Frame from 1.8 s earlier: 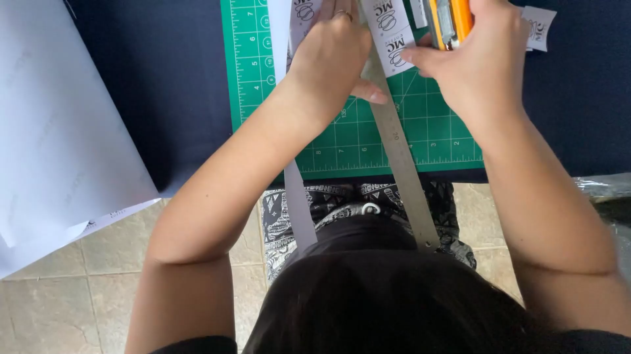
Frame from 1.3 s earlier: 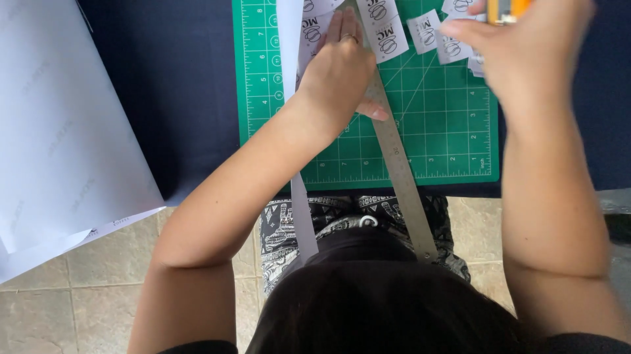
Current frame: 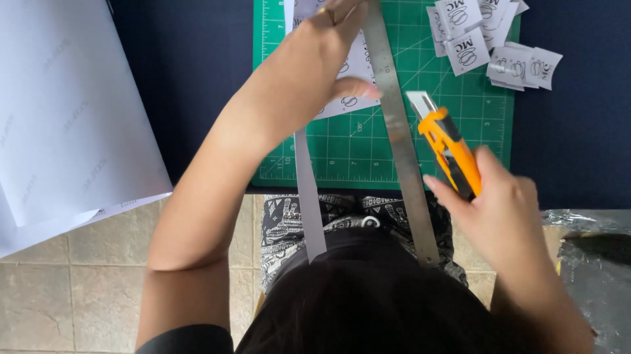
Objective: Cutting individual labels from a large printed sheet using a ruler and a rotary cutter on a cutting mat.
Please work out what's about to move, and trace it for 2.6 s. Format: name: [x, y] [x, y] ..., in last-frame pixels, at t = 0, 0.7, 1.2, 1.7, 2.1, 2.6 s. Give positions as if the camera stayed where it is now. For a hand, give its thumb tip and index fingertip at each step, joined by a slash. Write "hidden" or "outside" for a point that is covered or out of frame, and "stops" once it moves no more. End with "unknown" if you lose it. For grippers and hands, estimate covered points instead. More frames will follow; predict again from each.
orange utility knife: [446, 148] [417, 188] [416, 187] [409, 189] [409, 189] [415, 188]
steel ruler: [398, 128] [376, 135] stops
left hand: [380, 102]/[369, 2] [372, 104]/[342, 31] [384, 125]/[352, 22] stops
right hand: [428, 185]/[476, 184] [388, 230]/[401, 204] [389, 229]/[400, 205] [385, 231]/[398, 202] stops

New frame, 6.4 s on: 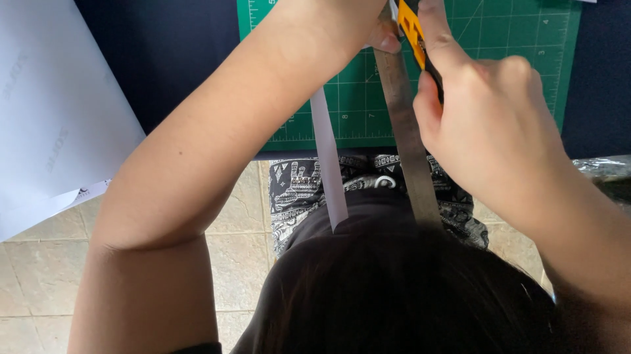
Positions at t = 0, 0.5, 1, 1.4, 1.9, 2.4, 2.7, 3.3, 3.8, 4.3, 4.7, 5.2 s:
orange utility knife: [414, 37] [420, 69] [505, 70] outside outside outside outside [436, 175] [444, 171] [449, 164] [466, 163] [474, 162]
steel ruler: [396, 93] [394, 95] [391, 97] [388, 99] [385, 96] [388, 98] [387, 95] [395, 97] [391, 106] [393, 101] [401, 102] [408, 98]
printed label sheet with long white strip: [319, 108] [310, 73] [296, 24] outside outside outside outside [348, 28] [350, 102] [349, 95] stops
right hand: [431, 79]/outside [435, 122]/[429, 51] [460, 126]/[507, 63] [393, 36]/outside outside outside outside [402, 224]/[411, 181] [407, 220]/[417, 188] [410, 213]/[422, 188] [419, 213]/[443, 200] [426, 209]/[452, 201]

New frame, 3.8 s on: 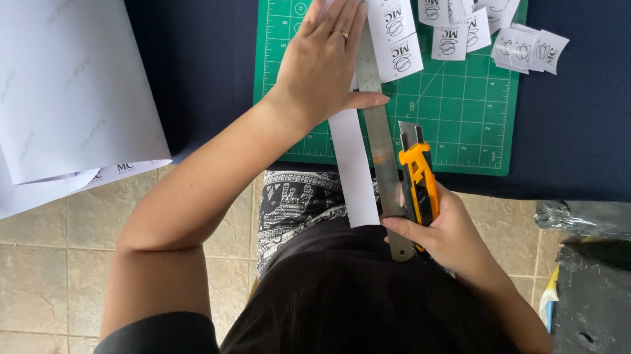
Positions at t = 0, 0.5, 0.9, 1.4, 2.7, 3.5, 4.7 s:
orange utility knife: [419, 182] [424, 178] [437, 175] [444, 176] [442, 175] [438, 175] [399, 20]
steel ruler: [378, 123] [380, 121] [385, 120] [391, 118] [390, 120] [388, 122] [393, 130]
left hand: [389, 100]/outside [392, 96]/outside [395, 91]/outside [393, 86]/outside [389, 85]/outside [386, 90]/outside [389, 96]/[354, 41]
right hand: [386, 222]/[396, 197] [389, 218]/[401, 198] [396, 217]/[417, 207] [403, 215]/[425, 209] [402, 216]/[421, 207] [406, 207]/[421, 199] [403, 27]/[402, 11]

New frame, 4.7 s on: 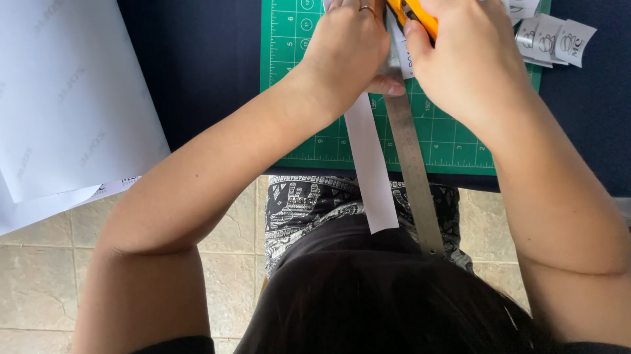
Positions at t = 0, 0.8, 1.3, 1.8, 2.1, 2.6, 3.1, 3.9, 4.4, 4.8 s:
orange utility knife: [414, 14] [423, 20] [423, 39] [432, 85] [436, 109] [475, 132] [465, 8] outside outside [434, 162]
steel ruler: [403, 128] [402, 126] [401, 123] [399, 124] [400, 126] [402, 123] [405, 124] [405, 119] [406, 120] [399, 108]
printed label sheet with long white strip: [360, 116] [361, 120] [362, 122] [359, 124] [358, 123] [360, 120] [360, 109] [363, 110] [361, 107] [356, 86]
white MC label: hidden hidden hidden hidden [426, 53] [426, 53] [425, 52] outside outside hidden
left hand: [399, 92]/[361, 34] [397, 86]/[351, 67] [398, 85]/[358, 63] [397, 89]/[359, 64] [394, 94]/[358, 66] [394, 87]/[357, 52] [394, 93]/outside [401, 97]/outside [400, 94]/outside [359, 81]/outside
right hand: [418, 21]/[417, 3] [425, 21]/[425, 27] [430, 52]/[425, 32] [440, 112]/[430, 52] [445, 138]/[441, 79] [466, 166]/[492, 94] [418, 55]/[473, 42] outside outside [410, 204]/[439, 177]

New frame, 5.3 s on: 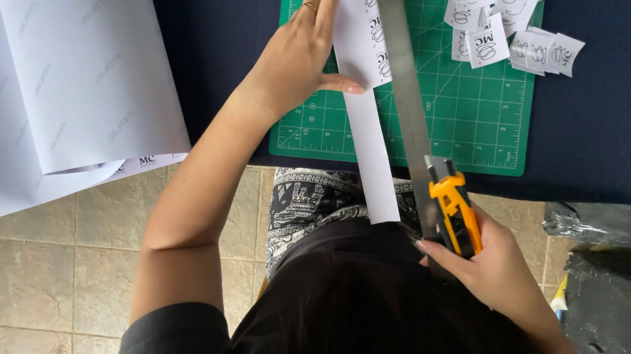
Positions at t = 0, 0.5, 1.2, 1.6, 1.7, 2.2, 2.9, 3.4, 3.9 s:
orange utility knife: [455, 211] [416, 189] [392, 198] [390, 201] [393, 199] [403, 204] [394, 206] [397, 205] [399, 205]
steel ruler: [412, 118] [375, 117] [365, 118] [364, 119] [366, 118] [371, 129] [368, 127] stops
printed label sheet with long white strip: [361, 93] [351, 97] [347, 105] [347, 107] stops
left hand: [361, 100]/outside [362, 87]/outside [358, 101]/outside [359, 100]/outside [360, 100]/[345, 2] [361, 106]/[341, 5] stops
right hand: [423, 245]/[431, 216] [396, 226]/[404, 201] [377, 239]/[380, 204] [375, 242]/[382, 200] [380, 240]/[386, 203] [391, 241]/[393, 207] [381, 242]/[382, 213] stops

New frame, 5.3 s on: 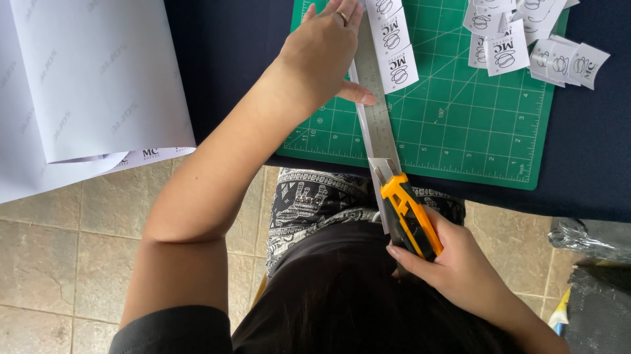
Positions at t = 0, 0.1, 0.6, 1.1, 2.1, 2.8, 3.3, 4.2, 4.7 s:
orange utility knife: [408, 214] [408, 214] [407, 215] [484, 152] [388, 39] [399, 89] [407, 134] [432, 39] [439, 18]
steel ruler: [379, 128] [379, 128] [379, 129] [384, 134] [385, 136] [385, 141] [387, 140] [382, 137] [383, 134]
printed label sheet with long white strip: [361, 113] [361, 113] [360, 114] [364, 119] stops
white MC label: hidden hidden hidden hidden hidden hidden [401, 72] [390, 74] [400, 34]
left hand: [369, 112]/[358, 1] [370, 112]/[358, 1] [370, 113]/outside [371, 109]/outside [376, 109]/[357, 8] [379, 108]/[339, 69] [375, 111]/[346, 72] [370, 108]/[363, 25] [374, 110]/[359, 3]
right hand: [393, 251]/[394, 218] [393, 252]/[394, 219] [392, 250]/[392, 218] [449, 197]/[467, 188] [395, 63]/[383, 2] [400, 124]/[395, 65] [411, 173]/[405, 115] [401, 75]/[433, 50] [408, 30]/[437, 8]

